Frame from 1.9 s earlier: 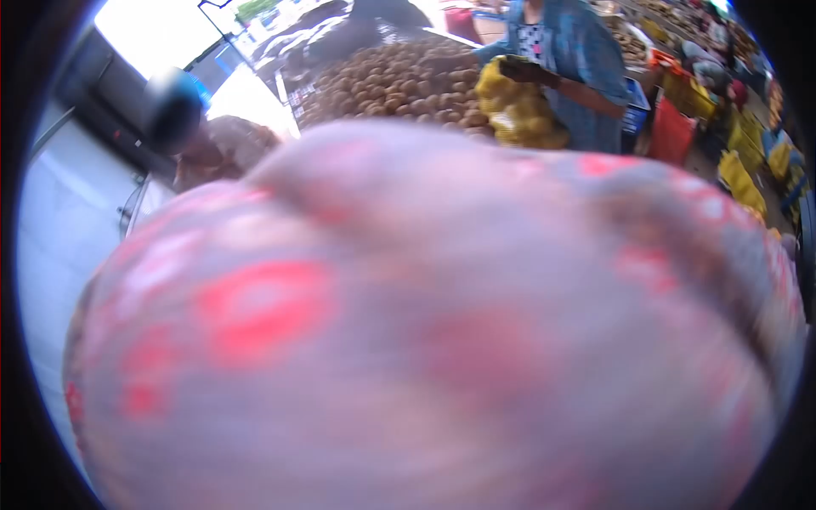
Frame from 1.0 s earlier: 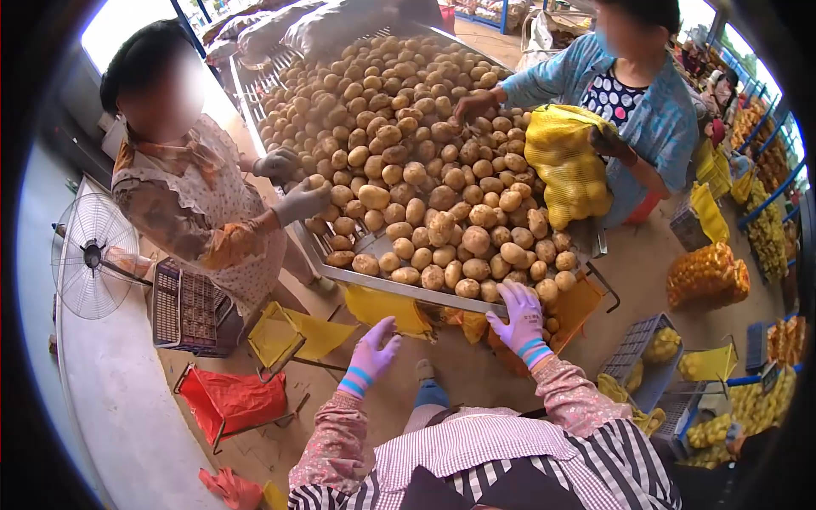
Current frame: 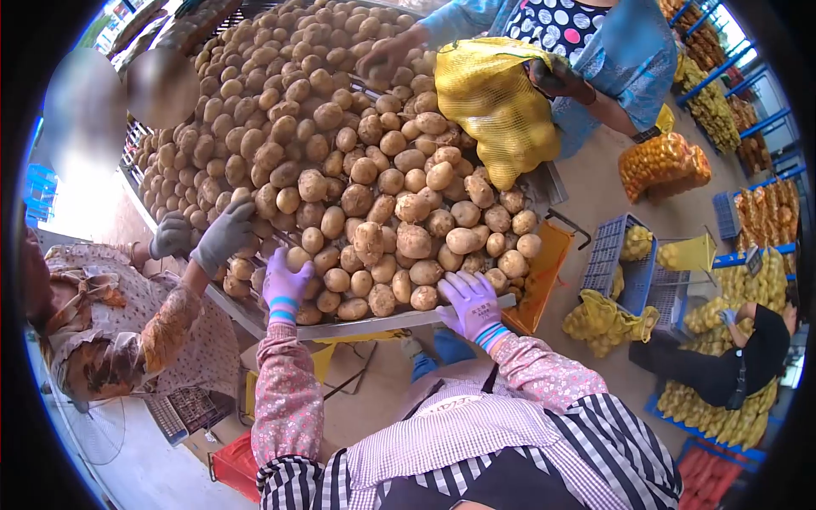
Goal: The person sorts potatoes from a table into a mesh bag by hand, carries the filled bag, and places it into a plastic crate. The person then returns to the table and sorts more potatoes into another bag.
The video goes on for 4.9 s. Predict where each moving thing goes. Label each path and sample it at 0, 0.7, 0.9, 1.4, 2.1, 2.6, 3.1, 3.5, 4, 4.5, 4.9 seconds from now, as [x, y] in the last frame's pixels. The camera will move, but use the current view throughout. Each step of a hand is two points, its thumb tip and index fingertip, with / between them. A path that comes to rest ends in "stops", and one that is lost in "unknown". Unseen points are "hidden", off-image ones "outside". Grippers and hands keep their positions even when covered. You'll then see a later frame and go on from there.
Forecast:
large pale oval potato: [298, 259] [377, 285] [396, 295] [385, 304] [336, 326] [339, 138] hidden hidden hidden hidden hidden
smooth tan potato: hidden [454, 278] [433, 309] [428, 316] [383, 339] [345, 353] [353, 331] [343, 364] hidden hidden hidden
left hand: [307, 265]/[285, 250] [348, 278]/[389, 265] [369, 284]/[411, 269] [354, 292]/[383, 277] [340, 326]/[367, 301] [333, 347]/[347, 336] [329, 333]/[352, 315] [319, 362]/[343, 343] [263, 414]/[266, 405] [346, 293]/[326, 268] [368, 283]/[368, 244]
right hand: [440, 310]/[443, 281] [452, 258]/[440, 261] [408, 306]/[415, 292] [405, 312]/[406, 303] [345, 340]/[334, 319] [341, 124]/[331, 133] [359, 139]/[358, 127] [389, 225]/[385, 202] [403, 272]/[403, 235] [458, 292]/[460, 266] [477, 252]/[491, 218]

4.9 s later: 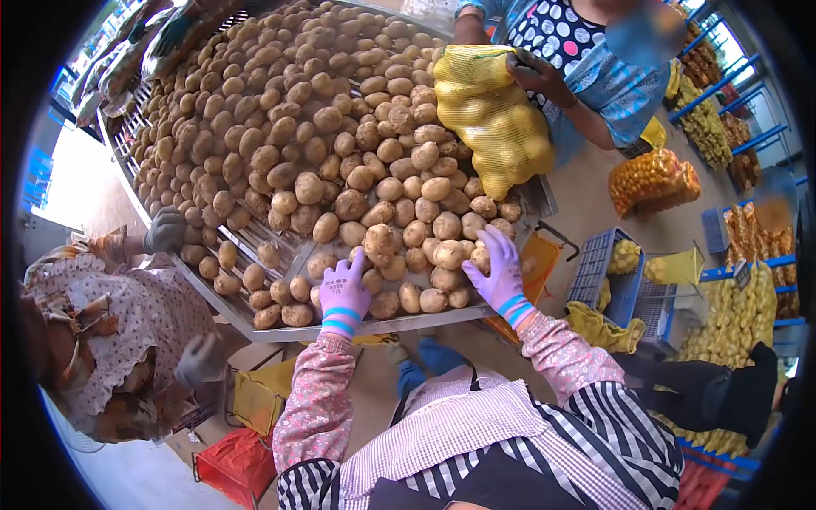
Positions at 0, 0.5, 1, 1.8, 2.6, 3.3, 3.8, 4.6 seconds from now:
handful of knobbly potatoes: hidden hidden hidden [353, 281] [381, 277] [393, 292] [370, 284] [314, 325]
left hand: [358, 290]/[359, 252] [370, 290]/[366, 259] [372, 288]/[364, 265] [354, 284]/[349, 268] [356, 259]/[382, 258] [364, 265]/[406, 262] [331, 269]/[370, 253] [279, 321]/[305, 292]
right hand: [466, 263]/[482, 231] [402, 152]/[409, 113] [461, 228]/[459, 199] [401, 239]/[405, 214] [413, 268]/[422, 264] [476, 231]/[454, 237] [391, 194]/[387, 172] [437, 247]/[435, 227]

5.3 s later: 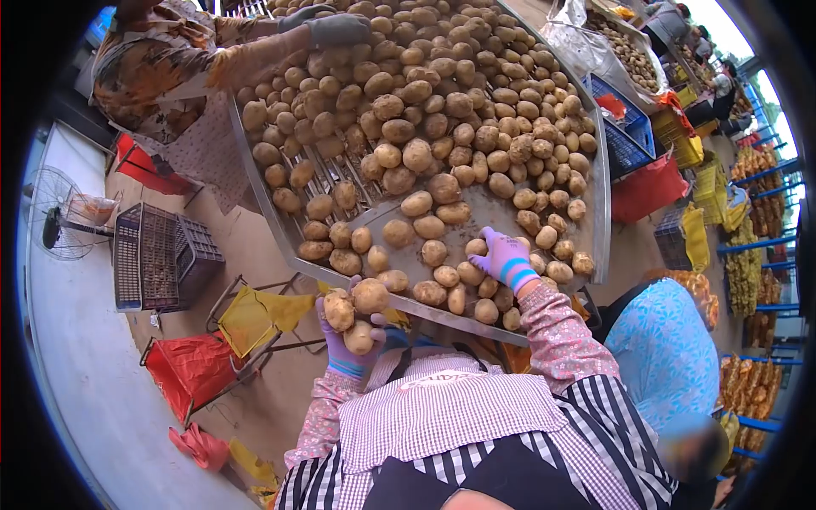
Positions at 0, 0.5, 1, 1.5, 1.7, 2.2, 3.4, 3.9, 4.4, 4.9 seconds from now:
handful of knobbly potatoes: [354, 312] [395, 297] [353, 321] [235, 340] hidden hidden hidden hidden hidden hidden
handful of oval potatoes: hidden hidden hidden hidden hidden hidden hidden [458, 242] [439, 232] [420, 251]
left hand: [317, 299]/[356, 277] [344, 297]/[381, 265] [298, 323]/[337, 286] [217, 348]/[234, 324] [227, 342]/[244, 334] [264, 275]/[273, 264] [476, 255]/[486, 235] [446, 252]/[465, 229] [435, 225]/[447, 210] [404, 218]/[439, 234]
right hand: [474, 258]/[484, 237] [440, 286]/[434, 256] [379, 331]/[380, 285] [238, 344]/[230, 311] [250, 332]/[243, 304] [420, 269]/[424, 250] [500, 292]/[514, 278] [502, 292]/[514, 279] [500, 284]/[514, 271] [555, 249]/[574, 251]

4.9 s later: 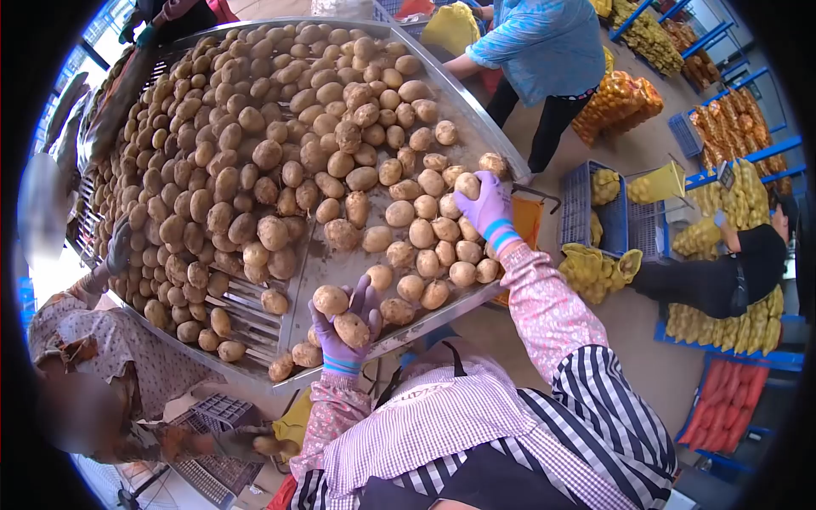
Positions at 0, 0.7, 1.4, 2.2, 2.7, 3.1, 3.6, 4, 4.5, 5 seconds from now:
handful of oval potatoes: [342, 315] [323, 333] [260, 424] [291, 381] [307, 371] [310, 371] [312, 371] [313, 370] [319, 391] [311, 417]
pair of tan potatoes: hidden hidden hidden hidden hidden hidden hidden hidden [354, 299] [311, 344]
left hand: [307, 302]/[342, 288] [280, 341]/[307, 306] [242, 443]/[238, 409] [260, 395]/[267, 364] [275, 387]/[284, 355] [277, 386]/[287, 355] [276, 387]/[288, 356] [277, 388]/[290, 357] [282, 414]/[295, 384] [281, 441]/[286, 414]
right hand: [454, 194]/[474, 177] [475, 259]/[480, 235] [303, 365]/[295, 343] [384, 226]/[387, 198] [323, 181]/[319, 151] [332, 201]/[339, 191] [264, 254]/[247, 222] [361, 285]/[339, 269] [347, 310]/[344, 278] [316, 358]/[298, 320]

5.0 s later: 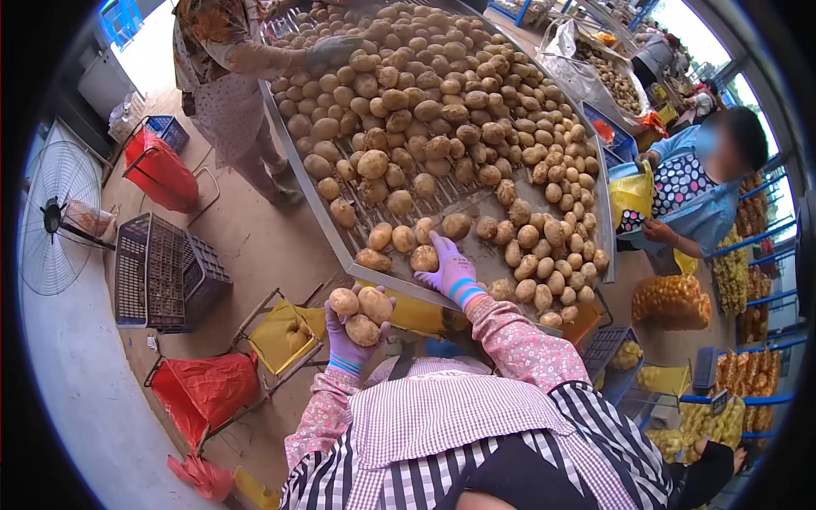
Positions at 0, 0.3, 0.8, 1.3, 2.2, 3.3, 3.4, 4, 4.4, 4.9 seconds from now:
handful of oval potatoes: [361, 312] [350, 317] [291, 347] [291, 329] hidden hidden hidden hidden hidden hidden
pair of tan potatoes: [426, 259] [427, 254] [311, 330] hidden hidden hidden hidden hidden hidden hidden
pair of round potatoes: hidden hidden hidden hidden [431, 209] [418, 298] [408, 302] [396, 299] [371, 314] [295, 336]
left hand: [322, 302]/[356, 286] [309, 309]/[343, 291] [259, 354]/[276, 336] [266, 364]/[278, 354] [436, 219]/[426, 192] [404, 283]/[421, 276] [395, 285]/[415, 283] [378, 283]/[405, 275] [349, 300]/[376, 289] [280, 334]/[298, 328]
right hand: [420, 271]/[435, 235] [420, 266]/[431, 236] [291, 311]/[289, 313] [297, 285]/[296, 268] [491, 288]/[495, 269] [466, 248]/[463, 244] [477, 261]/[483, 251] [469, 282]/[474, 257] [447, 281]/[445, 251] [408, 274]/[419, 242]

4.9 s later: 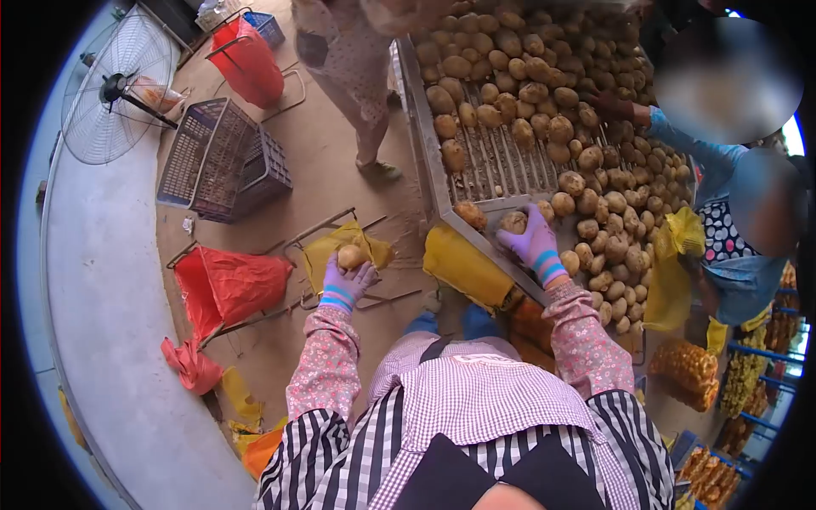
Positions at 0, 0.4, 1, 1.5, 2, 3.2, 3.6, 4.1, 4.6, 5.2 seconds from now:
rough muddy potato: [514, 223] [521, 248] [474, 263] hidden hidden hidden hidden hidden hidden hidden
left hand: [336, 249]/[356, 249] [509, 245]/[509, 239] [470, 235]/[483, 235] [349, 241]/[350, 248] [437, 206]/[428, 184] [592, 224]/[603, 200] [606, 211]/[618, 190] [612, 249]/[621, 233] [566, 147]/[562, 126] [583, 187]/[584, 169]
right hand: [501, 234]/[521, 207] [537, 232]/[525, 229] [551, 267]/[551, 270] [538, 273]/[556, 252] [584, 295]/[597, 282] [596, 306]/[611, 298] stops

